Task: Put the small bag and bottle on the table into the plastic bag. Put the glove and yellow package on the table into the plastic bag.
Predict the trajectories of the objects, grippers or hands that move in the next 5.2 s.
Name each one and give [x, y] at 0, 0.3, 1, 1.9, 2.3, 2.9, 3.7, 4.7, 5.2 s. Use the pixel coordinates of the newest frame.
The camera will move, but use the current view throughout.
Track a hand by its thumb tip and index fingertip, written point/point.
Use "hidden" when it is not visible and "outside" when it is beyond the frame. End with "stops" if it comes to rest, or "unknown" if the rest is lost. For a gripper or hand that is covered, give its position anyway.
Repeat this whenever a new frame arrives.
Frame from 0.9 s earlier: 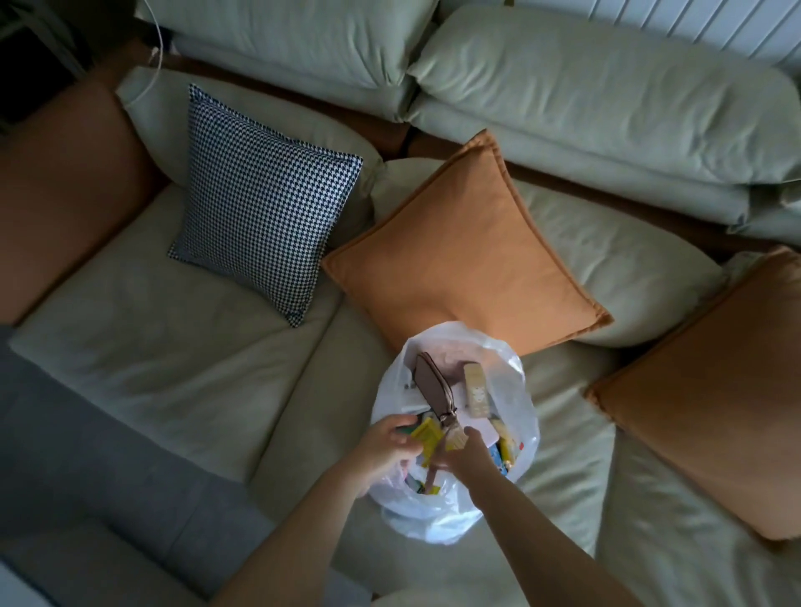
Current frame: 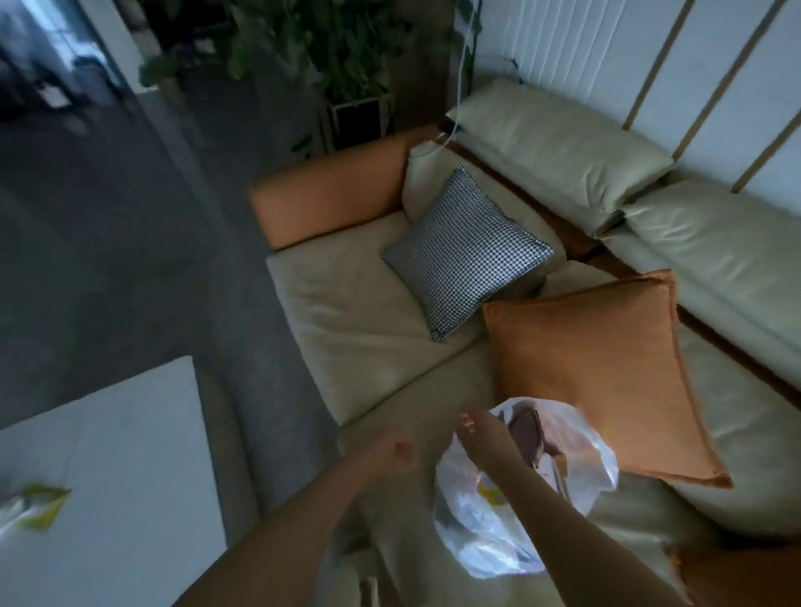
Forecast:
white glove: [10, 512] [10, 512] [10, 512] [10, 512] [10, 512] outside outside [21, 586] [26, 577]
yellow package with white label: [44, 506] [44, 506] [44, 506] [44, 506] [44, 506] [44, 506] [44, 506] outside outside
brown hair claw clip: hidden outside outside outside outside outside outside outside [20, 539]
left hand: [406, 457]/[411, 466] [296, 478]/[299, 489] [85, 499]/[88, 513] outside outside outside outside [17, 579]/outside [17, 578]/outside
right hand: [461, 426]/[460, 412] [339, 441]/[342, 419] [118, 450]/[131, 444] [16, 453]/[20, 453] [46, 492]/[20, 486] [67, 497]/[26, 492] [68, 497]/[25, 496] outside outside

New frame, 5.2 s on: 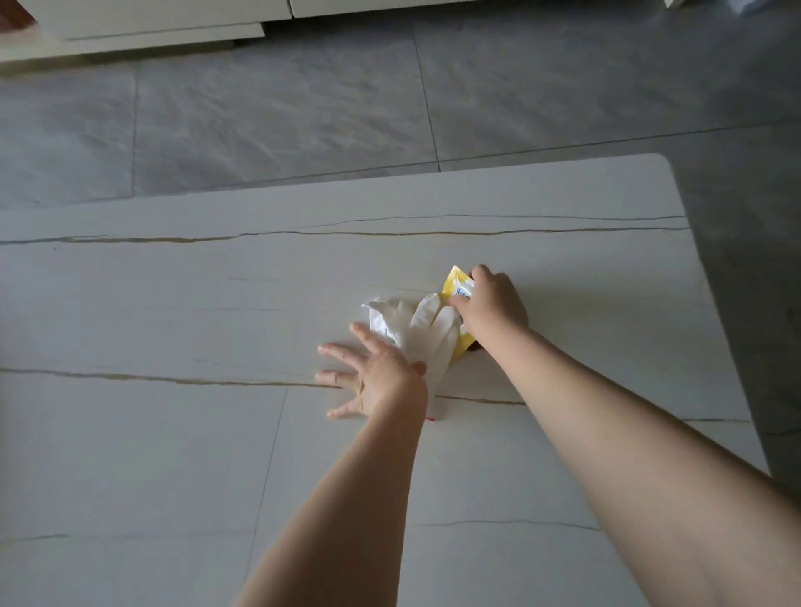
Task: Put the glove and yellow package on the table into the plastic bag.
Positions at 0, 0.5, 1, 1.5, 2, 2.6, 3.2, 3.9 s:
white glove: [419, 342] [423, 418] hidden hidden hidden hidden hidden hidden
yellow package with white label: [459, 307] [574, 451] outside hidden hidden hidden hidden hidden
brown hair claw clip: [476, 345] [597, 495] outside hidden hidden hidden hidden hidden
left hand: [414, 361]/[351, 323] [412, 411]/[388, 405] outside unknown
right hand: [456, 291]/[473, 281] [578, 429]/[579, 424] outside unknown

